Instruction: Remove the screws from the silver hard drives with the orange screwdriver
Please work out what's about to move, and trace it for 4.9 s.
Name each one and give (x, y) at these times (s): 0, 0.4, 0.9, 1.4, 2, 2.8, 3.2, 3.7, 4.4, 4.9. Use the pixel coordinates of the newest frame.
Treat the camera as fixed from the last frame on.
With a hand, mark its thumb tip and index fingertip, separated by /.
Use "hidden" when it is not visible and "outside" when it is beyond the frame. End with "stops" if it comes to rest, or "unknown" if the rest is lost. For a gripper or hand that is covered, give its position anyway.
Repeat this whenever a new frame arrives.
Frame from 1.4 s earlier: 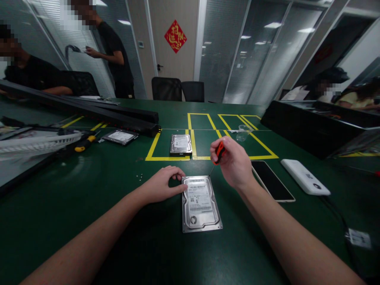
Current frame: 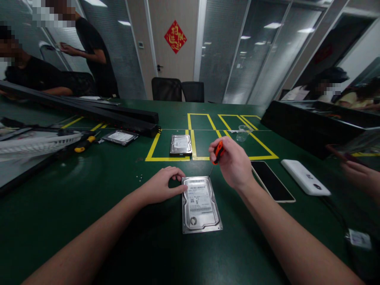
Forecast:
orange and black screwdriver: (217, 152) (219, 151) (220, 151) (218, 153) (220, 153) (219, 156) (221, 153) (222, 167) (218, 178) (214, 179)
left hand: (187, 188)/(185, 181) (187, 188)/(186, 181) (187, 188)/(185, 181) (188, 188)/(186, 181) (187, 188)/(186, 181) (187, 188)/(185, 181) (188, 188)/(186, 181) (148, 165)/(144, 167) (143, 173)/(140, 176) (177, 187)/(176, 190)
right hand: (224, 138)/(216, 146) (226, 137)/(215, 145) (227, 137)/(216, 145) (224, 139)/(216, 146) (215, 144)/(221, 145) (217, 141)/(219, 147) (225, 138)/(218, 152) (210, 168)/(215, 173) (207, 179)/(214, 183) (204, 181)/(210, 184)

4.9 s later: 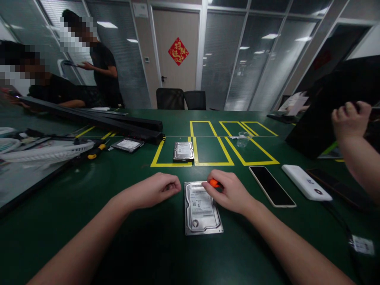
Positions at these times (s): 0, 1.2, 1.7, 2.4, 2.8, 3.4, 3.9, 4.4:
orange and black screwdriver: (214, 184) (211, 185) (211, 185) (212, 185) (214, 184) (220, 166) (198, 178) (197, 181)
left hand: (180, 191)/(179, 194) (187, 205)/(186, 207) (188, 206)/(186, 208) (188, 207)/(186, 207) (187, 213)/(187, 205) (186, 213)/(194, 195) (189, 211)/(192, 200) (189, 212)/(191, 199)
right hand: (205, 185)/(210, 188) (203, 187)/(209, 189) (203, 187)/(208, 190) (203, 187)/(209, 189) (205, 186)/(210, 188) (226, 145)/(219, 166) (200, 163)/(195, 181) (198, 166)/(193, 183)

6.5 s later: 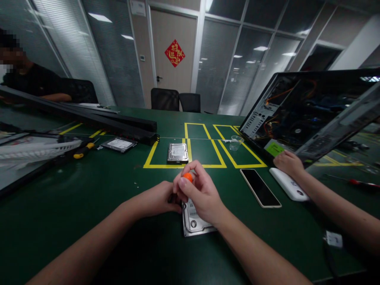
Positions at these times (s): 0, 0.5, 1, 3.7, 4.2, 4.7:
orange and black screwdriver: (188, 179) (187, 179) (185, 180) (184, 186) (186, 190) (191, 179)
right hand: (180, 181)/(184, 178) (179, 182)/(183, 180) (180, 183)/(181, 181) (185, 177)/(180, 185) (186, 176)/(183, 180) (184, 178)/(186, 178)

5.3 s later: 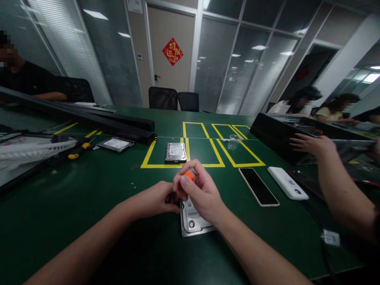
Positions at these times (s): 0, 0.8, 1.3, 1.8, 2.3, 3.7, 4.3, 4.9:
right hand: (183, 178)/(182, 176) (183, 178)/(184, 178) (180, 178)/(187, 175) (183, 175)/(185, 173) (189, 170)/(182, 172) (190, 170)/(180, 178) (183, 177)/(184, 178) (186, 176)/(183, 175)

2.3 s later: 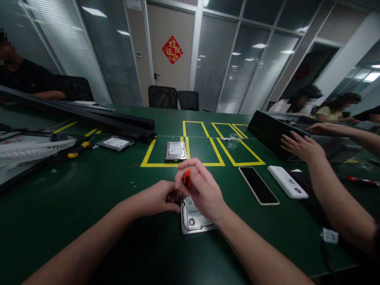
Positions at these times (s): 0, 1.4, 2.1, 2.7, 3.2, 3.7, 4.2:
orange and black screwdriver: (187, 179) (188, 179) (188, 176) (191, 176) (189, 178) (188, 179) (205, 173)
right hand: (190, 168)/(182, 171) (190, 169)/(180, 177) (183, 175)/(184, 177) (186, 175)/(183, 174) (193, 167)/(181, 172) (193, 166)/(182, 177) (211, 166)/(205, 170)

